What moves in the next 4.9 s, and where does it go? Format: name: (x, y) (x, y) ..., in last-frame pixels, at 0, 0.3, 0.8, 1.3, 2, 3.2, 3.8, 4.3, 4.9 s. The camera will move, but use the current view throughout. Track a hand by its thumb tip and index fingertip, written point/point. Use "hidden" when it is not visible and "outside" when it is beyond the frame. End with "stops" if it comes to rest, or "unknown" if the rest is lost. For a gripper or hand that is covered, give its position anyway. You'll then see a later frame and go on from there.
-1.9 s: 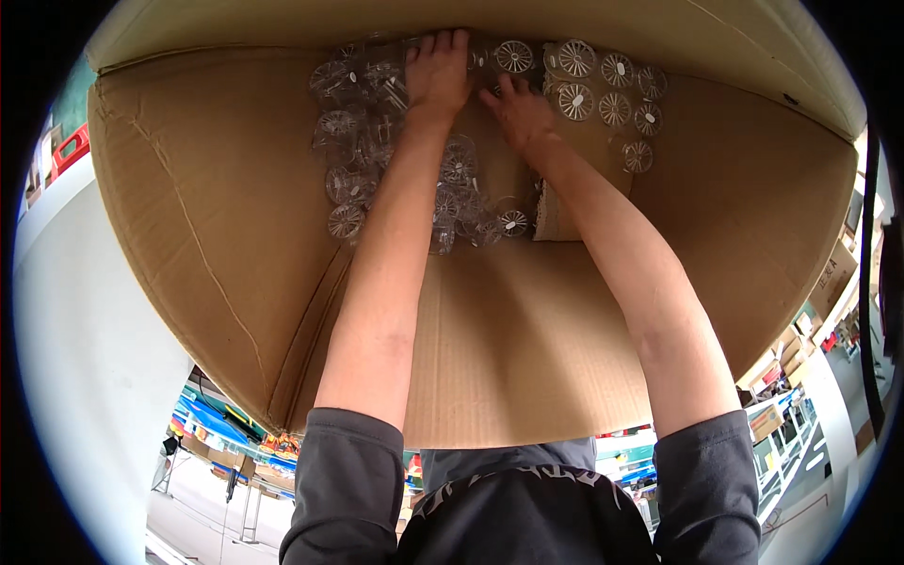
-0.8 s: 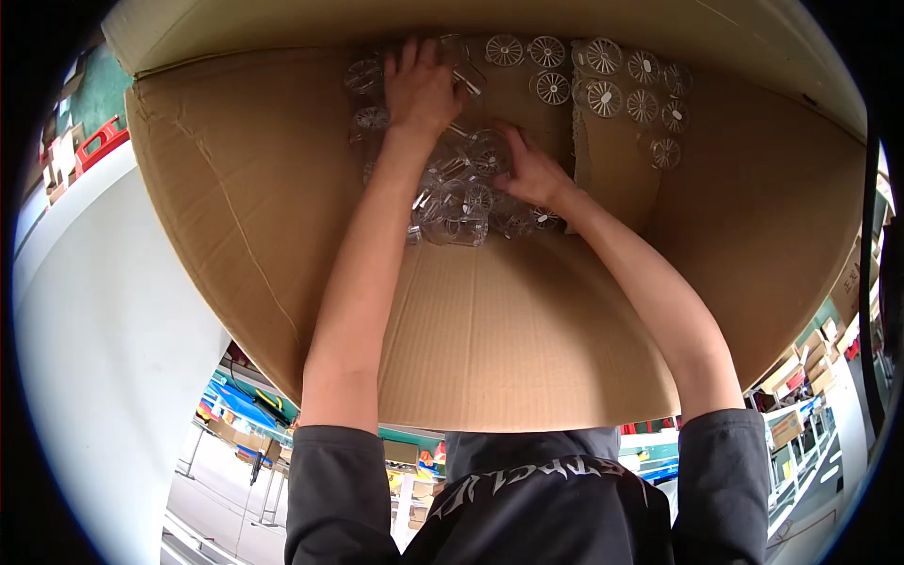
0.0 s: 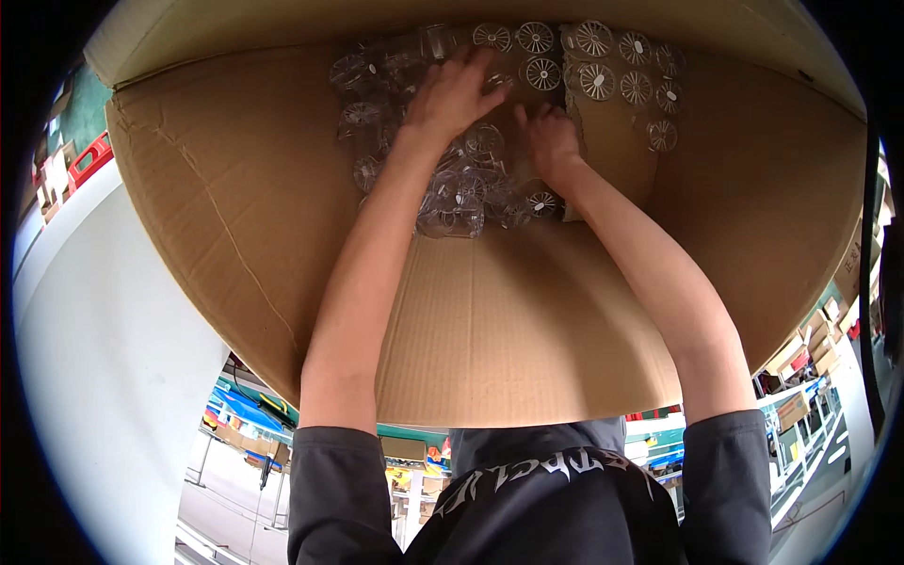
clear plastic cup: (531, 124) (522, 109) (526, 107) (538, 112) stops
clear plastic cup: (541, 203) (541, 203) (541, 203) (514, 206) (594, 150) (624, 128) stops
clear plastic cup: hidden hidden hidden hidden (534, 205) (518, 199) (649, 161) hidden hidden
clear plastic cup: hidden hidden hidden hidden hidden (504, 161) (591, 185) (618, 176) (620, 170)
left hand: (497, 89)/(493, 60) (504, 86)/(499, 65) (501, 85)/(497, 64) (501, 86)/(499, 68) (480, 90)/(473, 70) (510, 191)/(502, 145) (571, 190)/(589, 157) (584, 173)/(600, 151) (561, 181)/(561, 174)
right hand: (536, 140)/(530, 113) (525, 127)/(518, 106) (535, 125)/(524, 110) (517, 224)/(516, 197) (577, 171)/(577, 139) (533, 212)/(533, 190) (638, 175)/(633, 156) (646, 164)/(648, 156) (588, 173)/(584, 164)

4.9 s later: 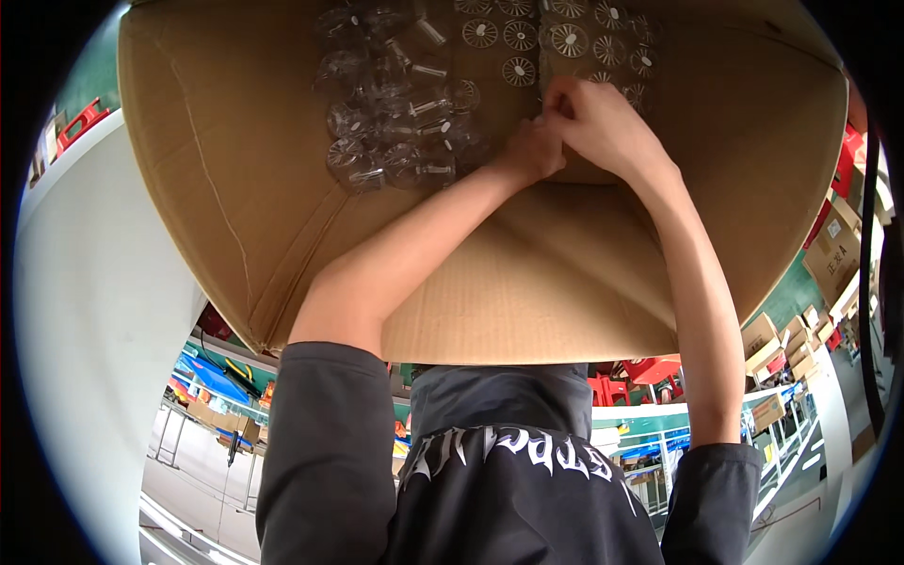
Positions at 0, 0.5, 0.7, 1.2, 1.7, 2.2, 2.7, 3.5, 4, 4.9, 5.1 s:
clear plastic cup: hidden (461, 137) (467, 137) (511, 110) stops
clear plastic cup: hidden (433, 95) (442, 94) (456, 92) (472, 65) (483, 62) stops
clear plastic cup: hidden hidden hidden hidden hidden (472, 148) (488, 139) (570, 77) stops
clear plastic cup: hidden hidden hidden hidden hidden hidden hidden (456, 120) (486, 106) (561, 116) (561, 115)
left hand: (541, 140)/(542, 135) (427, 109)/(440, 81) (429, 126)/(446, 97) (440, 110)/(460, 68) (471, 87)/(481, 48) (480, 83)/(479, 55) (487, 92)/(483, 69) (464, 129)/(472, 95) (475, 134)/(476, 98) (489, 174)/(501, 154) (481, 175)/(496, 157)
right hand: (564, 118)/(561, 111) (460, 146)/(477, 114) (468, 157)/(483, 122) (518, 125)/(509, 99) (521, 113)/(510, 98) (481, 140)/(481, 115) (483, 150)/(487, 115) (569, 98)/(562, 72) (547, 115)/(538, 82) (566, 143)/(548, 112) (566, 141)/(549, 111)

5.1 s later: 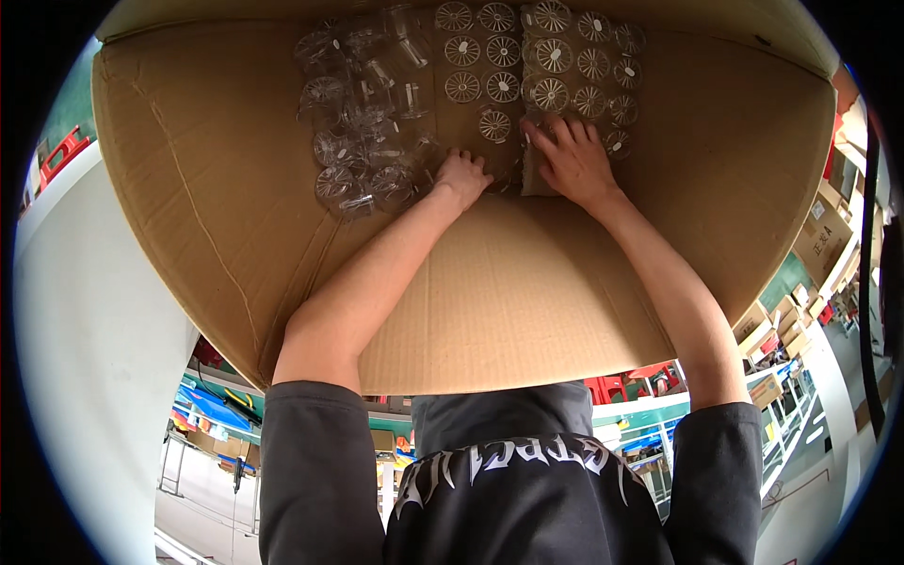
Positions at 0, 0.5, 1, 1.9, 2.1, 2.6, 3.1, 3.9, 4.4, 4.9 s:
clear plastic cup: hidden (475, 174) (474, 170) (603, 168) (604, 170) (606, 182) stops
clear plastic cup: hidden hidden (459, 172) (552, 182) (566, 178) (575, 167) (577, 170) stops
clear plastic cup: hidden hidden hidden hidden hidden hidden hidden (432, 160) (536, 168) (545, 178)
left hand: (465, 192)/(479, 173) (457, 193)/(466, 162) (441, 188)/(449, 163) (539, 209)/(554, 194) (549, 202)/(561, 198) (567, 185)/(577, 182) (444, 187)/(436, 186) (394, 132)/(394, 124) (420, 129)/(432, 115) (432, 140)/(447, 123)
right hand: (549, 156)/(531, 127) (489, 178)/(476, 160) (478, 184)/(470, 166) (591, 187)/(592, 168) (590, 182)/(586, 168) (620, 159)/(613, 154) (449, 145)/(449, 131) (441, 175)/(447, 134) (538, 188)/(528, 175) (496, 195)/(492, 179)

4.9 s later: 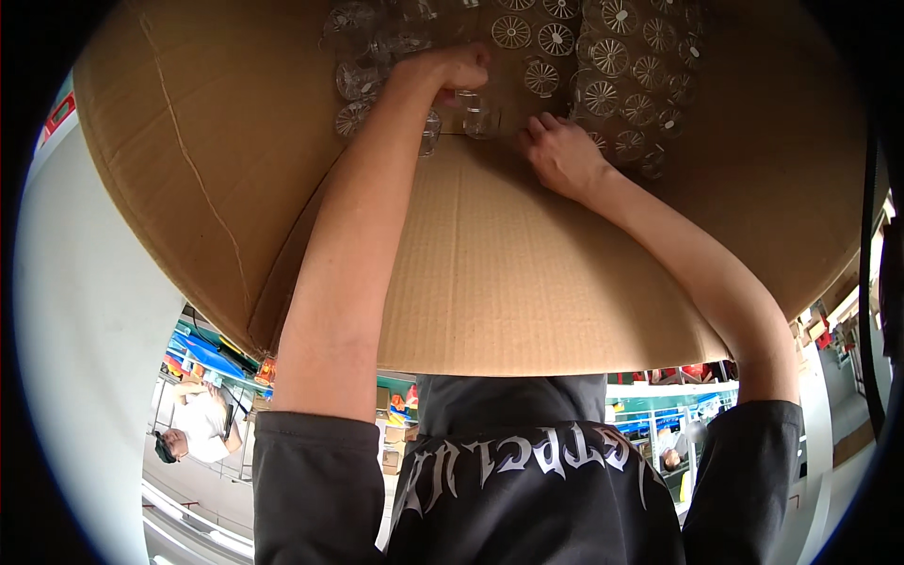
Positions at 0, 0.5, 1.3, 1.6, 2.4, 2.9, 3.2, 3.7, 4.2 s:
clear plastic cup: (466, 78) (490, 72) (491, 67) (505, 65) (520, 75) stops
clear plastic cup: (480, 120) (489, 117) (506, 133) (503, 115) (538, 114) stops
left hand: (471, 83)/(488, 68) (495, 88)/(486, 69) (479, 94)/(497, 63) (478, 89)/(500, 70) (499, 118)/(504, 110) (557, 168)/(554, 157) (550, 162)/(552, 152) (489, 100)/(483, 102) (557, 143)/(527, 129)
right hand: (535, 152)/(531, 134) (476, 133)/(489, 105) (516, 138)/(507, 115) (513, 138)/(497, 118) (552, 163)/(544, 151) (611, 189)/(610, 182) (606, 183)/(600, 171) (586, 181)/(575, 166) (579, 169)/(571, 152)

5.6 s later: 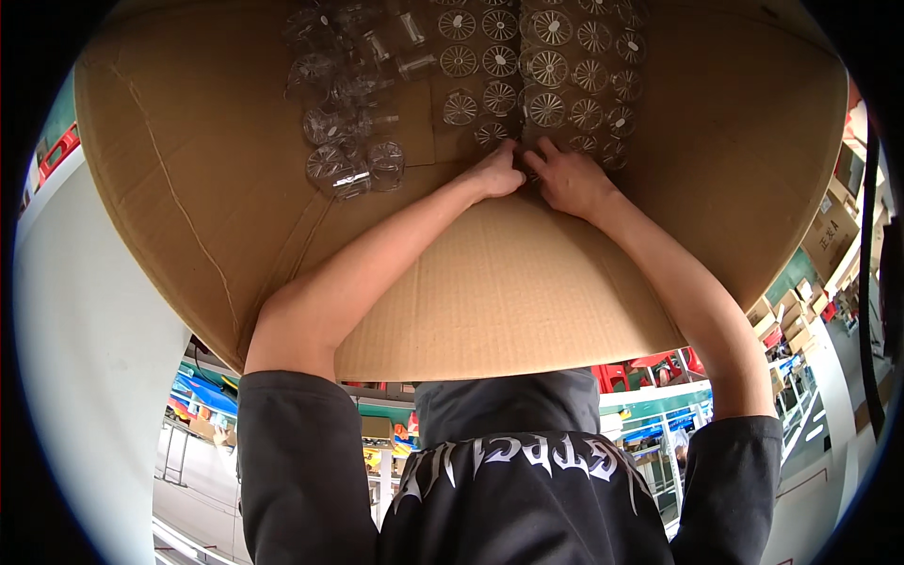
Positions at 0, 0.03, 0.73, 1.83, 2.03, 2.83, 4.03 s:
clear plastic cup: hidden hidden (415, 27) (419, 32) (421, 29) (481, 100) (541, 146)
left hand: (514, 170)/(511, 155) (509, 170)/(505, 156) (438, 123)/(441, 114) (372, 76)/(373, 51) (374, 84)/(375, 61) (411, 78)/(431, 52) (420, 86)/(439, 61)
right hand: (549, 177)/(533, 157) (550, 178)/(533, 158) (466, 158)/(455, 148) (429, 46)/(413, 12) (424, 45)/(408, 12) (484, 118)/(478, 72) (539, 166)/(530, 153)

